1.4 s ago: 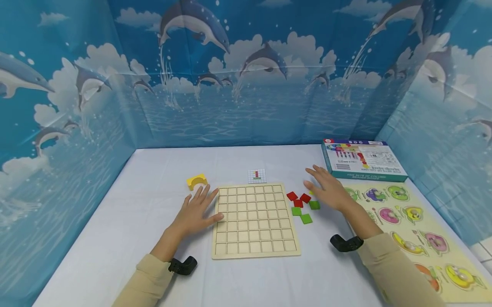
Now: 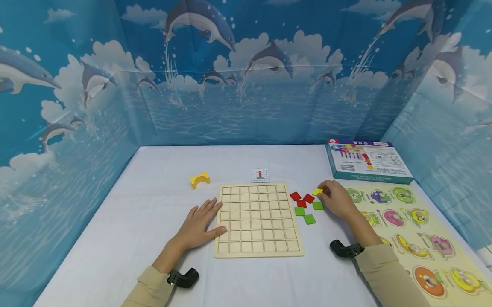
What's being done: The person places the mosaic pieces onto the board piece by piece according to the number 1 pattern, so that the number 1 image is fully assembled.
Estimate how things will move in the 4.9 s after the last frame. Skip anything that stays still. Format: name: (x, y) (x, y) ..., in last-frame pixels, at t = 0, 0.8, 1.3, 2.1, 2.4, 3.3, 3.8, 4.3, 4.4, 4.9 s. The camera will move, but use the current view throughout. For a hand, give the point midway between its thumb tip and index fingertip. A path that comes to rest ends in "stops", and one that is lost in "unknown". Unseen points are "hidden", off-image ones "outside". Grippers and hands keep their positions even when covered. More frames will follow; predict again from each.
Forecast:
yellow mosaic tile: (317, 192) (306, 190) (289, 189) (270, 189) (265, 190) (247, 196) stops
right hand: (325, 192) (315, 187) (298, 186) (278, 187) (272, 187) (254, 193) (252, 195) (252, 195) (253, 195) (258, 192)

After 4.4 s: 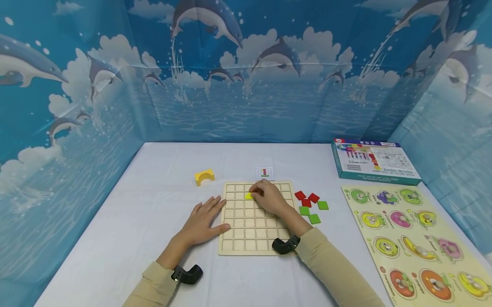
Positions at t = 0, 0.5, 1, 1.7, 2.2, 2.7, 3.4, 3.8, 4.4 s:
red square tile: (301, 195) (301, 195) (301, 195) (301, 195) (299, 194) (300, 194) (297, 195) (290, 197) (273, 198)
right hand: (258, 193) (263, 190) (282, 185) (305, 186) (305, 192) (306, 194) (306, 189) (297, 192) (281, 194)

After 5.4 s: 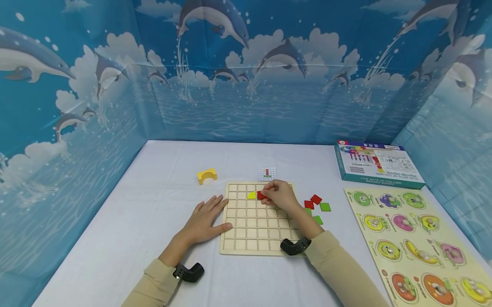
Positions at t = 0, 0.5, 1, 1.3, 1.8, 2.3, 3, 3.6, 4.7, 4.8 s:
right hand: (270, 191) (269, 191) (268, 191) (269, 192) (270, 193) (281, 193) (306, 190) (324, 193) (320, 198) (320, 197)

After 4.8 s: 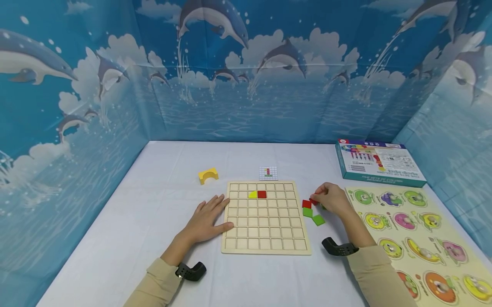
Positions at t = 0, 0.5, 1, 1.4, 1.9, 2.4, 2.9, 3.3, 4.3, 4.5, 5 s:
red square tile: (315, 200) (309, 196) (298, 200) (292, 203) (279, 205) (269, 202) (262, 201) stops
right hand: (321, 196) (316, 190) (306, 192) (298, 196) (285, 200) (276, 197) (270, 196) (270, 198) (270, 199) (273, 199) (289, 196)

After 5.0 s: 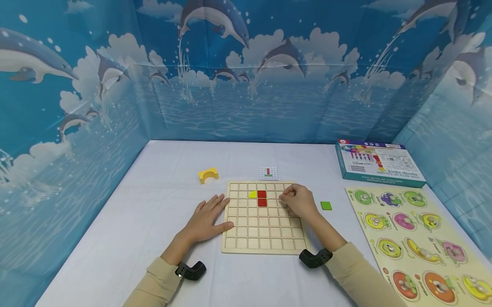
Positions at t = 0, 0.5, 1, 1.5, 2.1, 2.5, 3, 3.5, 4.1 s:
red square tile: hidden hidden hidden (306, 203) (307, 202) (307, 199) (302, 200) (294, 202) (278, 205)
right hand: (290, 196) (307, 195) (312, 201) (312, 203) (312, 202) (312, 200) (306, 201) (299, 203) (283, 207)

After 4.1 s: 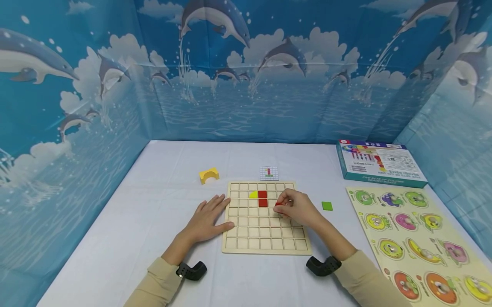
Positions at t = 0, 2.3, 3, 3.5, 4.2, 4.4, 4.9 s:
red square tile: (278, 205) (263, 211) stops
right hand: (284, 207) (273, 211) (288, 208) (306, 199) (332, 201) (332, 205) (333, 208)

